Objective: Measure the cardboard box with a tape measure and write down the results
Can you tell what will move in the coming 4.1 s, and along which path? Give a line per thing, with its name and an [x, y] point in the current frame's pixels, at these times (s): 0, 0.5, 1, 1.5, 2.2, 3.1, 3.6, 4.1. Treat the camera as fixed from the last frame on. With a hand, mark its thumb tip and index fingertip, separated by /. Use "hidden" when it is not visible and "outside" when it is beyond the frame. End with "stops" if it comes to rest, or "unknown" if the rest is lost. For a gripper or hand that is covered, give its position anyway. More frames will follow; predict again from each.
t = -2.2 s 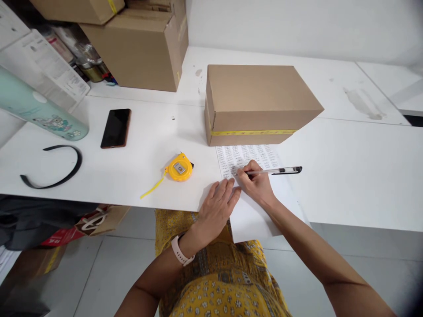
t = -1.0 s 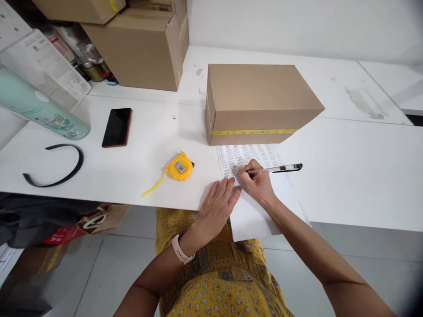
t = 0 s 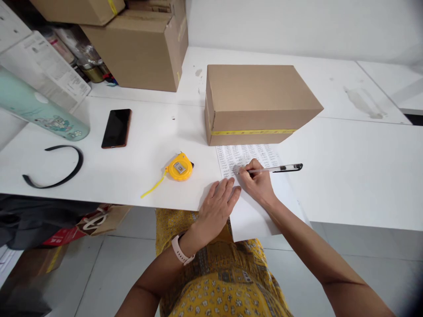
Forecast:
yellow tape measure: [180, 167] [180, 167] [180, 167] [180, 167] [180, 167] [180, 167] [181, 169] [258, 227]
black and clear pen: [271, 169] [271, 168] [272, 168] [274, 167] [281, 167] [321, 185] stops
left hand: [227, 200]/[237, 188] [227, 200]/[237, 188] [226, 200]/[237, 188] [227, 200]/[237, 188] [225, 201]/[237, 188] [216, 217]/[236, 199] [190, 178]/[181, 157] [267, 246]/[261, 207]
right hand: [239, 169]/[248, 175] [240, 170]/[248, 174] [240, 170]/[249, 174] [241, 170]/[250, 173] [249, 165]/[257, 170] [325, 169]/[319, 153] [336, 168]/[328, 157] [291, 213]/[261, 214]

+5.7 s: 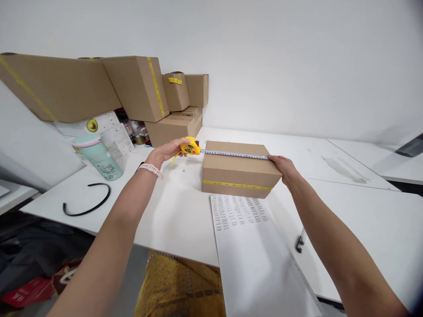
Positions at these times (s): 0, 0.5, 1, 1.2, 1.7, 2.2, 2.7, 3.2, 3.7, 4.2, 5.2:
yellow tape measure: [191, 147] [191, 149] [200, 169] [237, 216] [259, 202] [257, 200] [200, 186] [211, 173] [255, 215] [255, 215] [258, 216]
cardboard box with yellow tape: [239, 168] [239, 168] [239, 168] [239, 168] [239, 168] [239, 168] [238, 169] [242, 157] [240, 154] stops
left hand: [193, 142]/[197, 145] [192, 142]/[197, 146] [205, 173]/[210, 170] [248, 211]/[249, 210] [279, 192]/[266, 195] [277, 193]/[265, 195] [208, 181]/[201, 178] [225, 173]/[214, 164] [269, 218]/[253, 206] [273, 225]/[257, 210] [275, 231]/[258, 208]
right hand: [267, 157]/[269, 160] [266, 156]/[272, 160] [272, 140]/[276, 147] [248, 139]/[250, 144] [238, 142]/[244, 146] [242, 133]/[244, 140] [280, 155]/[270, 158] [267, 130]/[266, 141] [266, 125]/[264, 137] [255, 128]/[264, 136] [254, 127]/[262, 135]

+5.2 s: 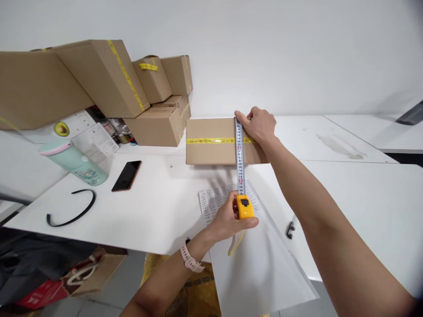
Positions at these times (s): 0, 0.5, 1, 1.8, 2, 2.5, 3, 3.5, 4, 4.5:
yellow tape measure: [244, 208] [240, 247] outside [175, 239] [164, 218] [160, 211] stops
black and clear pen: [291, 227] [291, 227] [291, 227] [291, 227] [290, 220] [320, 243] [238, 221] [244, 207] [244, 212] [243, 213]
cardboard box with yellow tape: [226, 142] [227, 146] [227, 158] stops
left hand: [260, 222]/[245, 199] [259, 279]/[244, 230] outside/[243, 308] [186, 251]/[171, 217] [171, 226]/[162, 203] [230, 299]/[231, 245] [218, 255]/[232, 242] [222, 251]/[230, 239] stops
right hand: [236, 112]/[247, 120] [247, 111]/[248, 124] [289, 165]/[265, 169] [282, 207]/[288, 213] [285, 209]/[293, 208] [310, 230]/[310, 221] [227, 211]/[229, 214] [228, 211]/[236, 219] [227, 217]/[236, 220] [226, 217]/[235, 221]

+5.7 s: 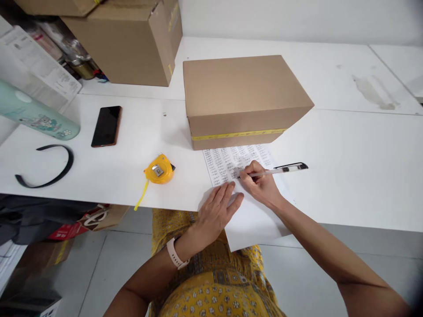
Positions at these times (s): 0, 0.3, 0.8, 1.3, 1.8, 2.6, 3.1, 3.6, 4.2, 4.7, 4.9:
yellow tape measure: [159, 170] [159, 170] [159, 170] [159, 170] [159, 170] [159, 170] [159, 170] [159, 170] [159, 170] [161, 169] [180, 220]
black and clear pen: [274, 171] [275, 171] [275, 170] [275, 169] [275, 169] [277, 168] [276, 169] [314, 169] [314, 184] stops
left hand: [228, 204]/[239, 193] [229, 204]/[239, 193] [229, 204]/[239, 194] [228, 205]/[239, 194] [228, 205]/[239, 194] [228, 205]/[239, 194] [228, 205]/[239, 194] [226, 204]/[239, 194] [190, 212]/[217, 200] [170, 177]/[159, 158] [188, 228]/[186, 201]
right hand: [237, 174]/[249, 178] [238, 173]/[249, 177] [239, 172]/[250, 177] [241, 172]/[251, 177] [240, 172]/[251, 177] [241, 172]/[252, 176] [241, 172]/[253, 176] [271, 158]/[276, 164] [324, 168]/[316, 151] [329, 164]/[320, 157] [321, 197]/[312, 190]

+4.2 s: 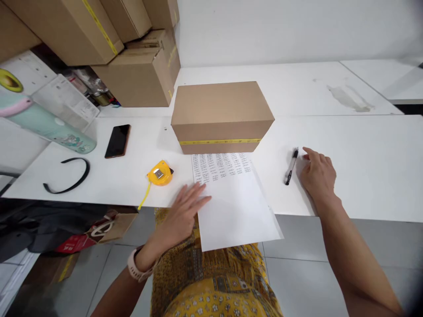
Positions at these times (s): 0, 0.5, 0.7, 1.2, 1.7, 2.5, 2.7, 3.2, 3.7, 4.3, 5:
yellow tape measure: [160, 174] [162, 172] [176, 211] [195, 237] [132, 98] [147, 98] [147, 98] [147, 95] [146, 94] [217, 160] [222, 159]
left hand: [186, 209]/[209, 196] [170, 179]/[161, 163] [182, 217]/[181, 197] [196, 257]/[197, 213] [129, 86]/[137, 89] [146, 85]/[154, 93] [146, 85]/[156, 93] [146, 82]/[154, 89] [144, 80]/[152, 87] [217, 147]/[226, 157] [230, 134]/[232, 149]
right hand: [309, 166]/[299, 151] [311, 162]/[302, 156] [295, 186]/[289, 182] [262, 217]/[256, 225] [285, 82]/[281, 98] [246, 92]/[250, 104] [245, 94]/[250, 104] [245, 93]/[250, 104] [246, 92]/[256, 102] [215, 71]/[225, 80] [218, 77]/[224, 86]

